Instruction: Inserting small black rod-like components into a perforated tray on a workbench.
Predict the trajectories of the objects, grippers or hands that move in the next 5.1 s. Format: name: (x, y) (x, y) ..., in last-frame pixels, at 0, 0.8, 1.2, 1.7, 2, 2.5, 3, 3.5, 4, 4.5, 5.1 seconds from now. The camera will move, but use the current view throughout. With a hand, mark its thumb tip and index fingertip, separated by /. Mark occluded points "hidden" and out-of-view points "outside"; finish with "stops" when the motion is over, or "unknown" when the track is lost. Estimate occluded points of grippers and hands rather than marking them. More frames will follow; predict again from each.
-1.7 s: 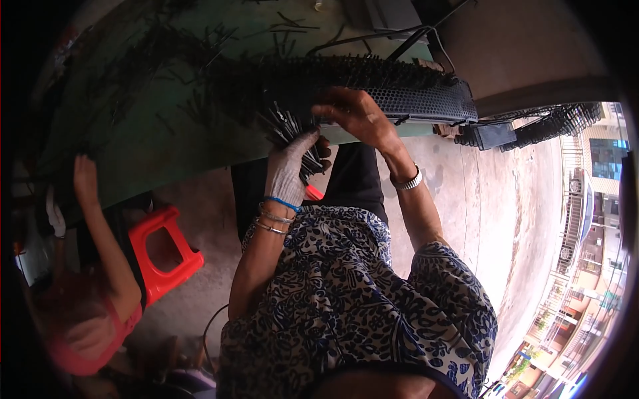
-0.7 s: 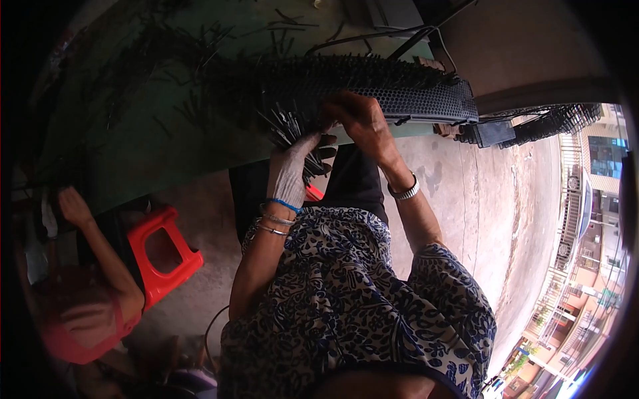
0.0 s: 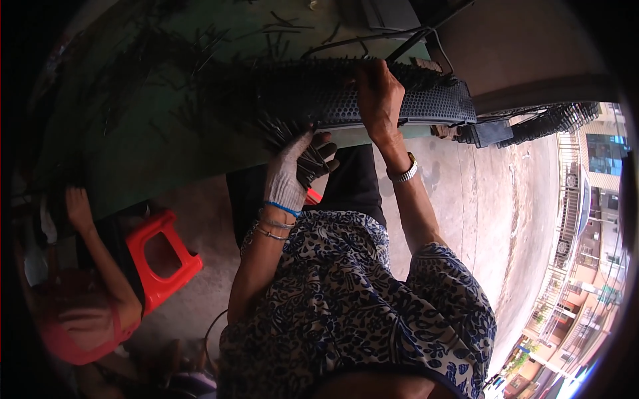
left hand: (306, 132)/(315, 128) (301, 136)/(309, 137) (301, 138)/(309, 139) (305, 138)/(313, 139) (307, 140)/(316, 141) (307, 136)/(314, 133) (303, 138)/(313, 136) (302, 140)/(312, 139) (300, 144)/(310, 142) (300, 143)/(310, 144) (292, 143)/(303, 141)
right hand: (360, 68)/(363, 66) (357, 70)/(355, 69) (343, 71)/(348, 69) (346, 72)/(346, 67) (340, 85)/(341, 73) (354, 80)/(355, 76) (326, 69)/(326, 62) (342, 81)/(339, 71) (343, 72)/(344, 64) (332, 70)/(335, 64) (319, 126)/(314, 121)

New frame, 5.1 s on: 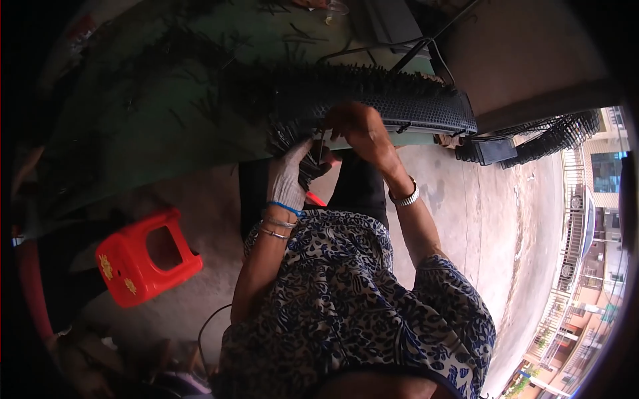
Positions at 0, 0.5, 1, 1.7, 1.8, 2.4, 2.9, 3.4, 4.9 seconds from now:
bundle of small black rods: (296, 143) (280, 142) (275, 138) (275, 135) (271, 135) (272, 135) (278, 136) (278, 138) (292, 140)
left hand: (303, 137)/(314, 137) (289, 133)/(295, 136) (286, 132)/(289, 131) (286, 128)/(292, 126) (283, 127)/(289, 126) (283, 130)/(287, 128) (288, 133)/(289, 129) (293, 131)/(298, 132) (301, 136)/(307, 135)
right hand: (330, 122)/(325, 118) (312, 67)/(312, 62) (290, 76)/(289, 66) (294, 103)/(295, 103) (309, 78)/(312, 75) (306, 68)/(309, 63) (301, 84)/(303, 76) (321, 79)/(322, 76) (336, 75)/(338, 71)

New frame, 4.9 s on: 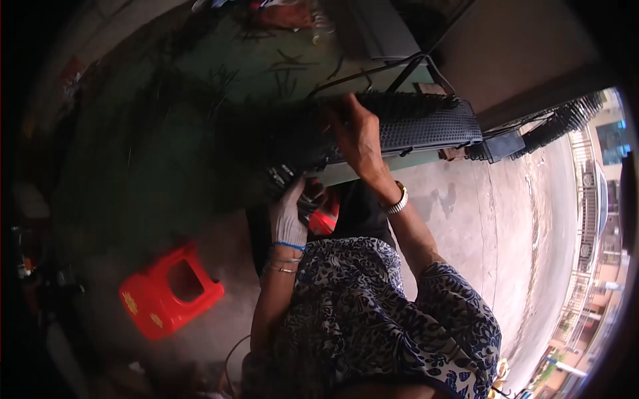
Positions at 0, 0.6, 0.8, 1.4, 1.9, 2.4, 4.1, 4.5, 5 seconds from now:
bundle of small black rods: (293, 183) (291, 185) (293, 185) (294, 180) (288, 179) (302, 178) (304, 169) (304, 181) (304, 179)
left hand: (300, 178)/(306, 174) (306, 177)/(308, 177) (306, 177)/(307, 177) (308, 176)/(311, 175) (301, 171)/(306, 173) (317, 175)/(321, 183) (314, 172)/(320, 184) (312, 175)/(320, 179) (306, 175)/(312, 172)
right hand: (326, 113)/(328, 108) (303, 107)/(304, 101) (301, 105)/(301, 101) (291, 118)/(292, 108) (314, 119)/(314, 117) (309, 114)/(308, 108) (327, 148)/(327, 139) (321, 102)/(320, 97) (314, 105)/(315, 100)

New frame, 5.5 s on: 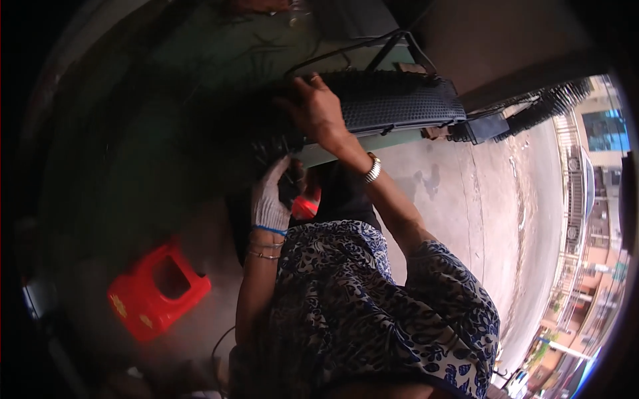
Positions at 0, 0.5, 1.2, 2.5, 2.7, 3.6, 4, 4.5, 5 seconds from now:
bundle of small black rods: (279, 160) (273, 160) (277, 157) (282, 160) (279, 160) (276, 159) (263, 166) stops
left hand: (278, 159)/(285, 154) (277, 151)/(286, 156) (288, 152)/(291, 152) (293, 148)/(299, 153) (287, 148)/(294, 150) (285, 151)/(294, 158) (269, 157)/(277, 160) (266, 159)/(274, 163) (268, 154)/(275, 157)
right hand: (282, 100)/(289, 85) (299, 123)/(299, 119) (284, 94)/(282, 85) (299, 133)/(293, 124) (317, 98)/(319, 92) (300, 107)/(298, 96) (285, 98)/(287, 94) (262, 106)/(261, 98) (282, 109)/(281, 103)

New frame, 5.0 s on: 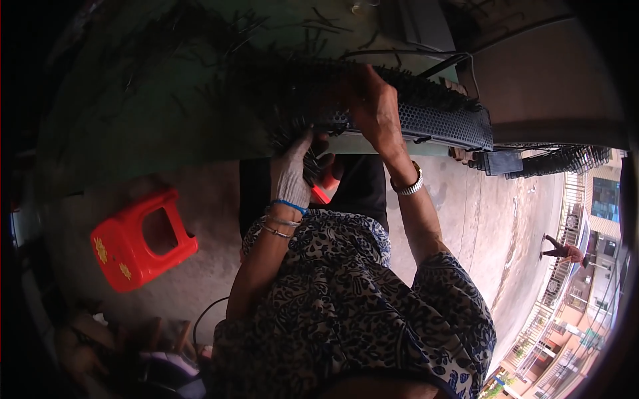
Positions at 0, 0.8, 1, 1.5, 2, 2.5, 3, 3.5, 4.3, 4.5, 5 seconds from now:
bundle of small black rods: (299, 140) (298, 137) (298, 136) (301, 136) (304, 135) (309, 138) stops
left hand: (309, 128)/(315, 132) (310, 129)/(317, 133) (310, 129)/(316, 132) (313, 126)/(320, 134) (319, 127)/(324, 131) (323, 130)/(326, 135) (324, 130)/(328, 136) (320, 130)/(324, 138) stops
right hand: (338, 88)/(338, 82) (323, 84)/(323, 73) (323, 109)/(320, 99) (339, 74)/(342, 66) (329, 109)/(325, 103) (348, 70)/(353, 63) (336, 86)/(337, 74) (331, 85)/(334, 77) (353, 94)/(351, 92) (359, 73)/(361, 73) (345, 80)/(346, 73)

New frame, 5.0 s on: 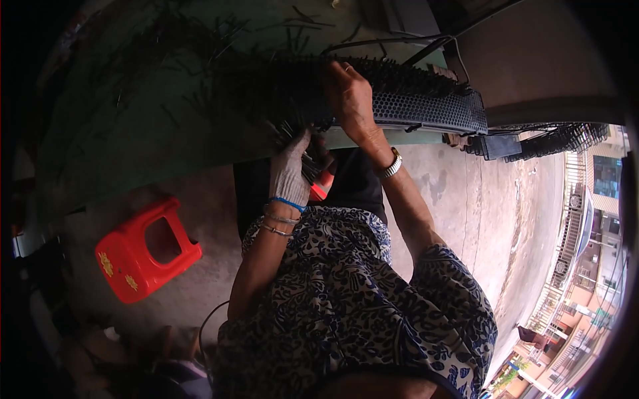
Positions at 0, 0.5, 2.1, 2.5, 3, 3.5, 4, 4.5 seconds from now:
bundle of small black rods: (298, 136) (295, 135) (303, 135) (305, 135) (309, 137) (309, 135) (312, 137) (315, 137)
left hand: (306, 125)/(311, 132) (303, 127)/(308, 132) (313, 126)/(318, 130) (314, 126)/(320, 132) (318, 127)/(326, 132) (318, 127)/(322, 128) (323, 131)/(327, 131) (323, 130)/(329, 132)
right hand: (328, 75)/(329, 68) (322, 112)/(319, 96) (344, 66)/(347, 63) (333, 77)/(336, 70) (326, 110)/(322, 104) (364, 68)/(363, 63) (355, 67)/(356, 58) (350, 63)/(346, 55)

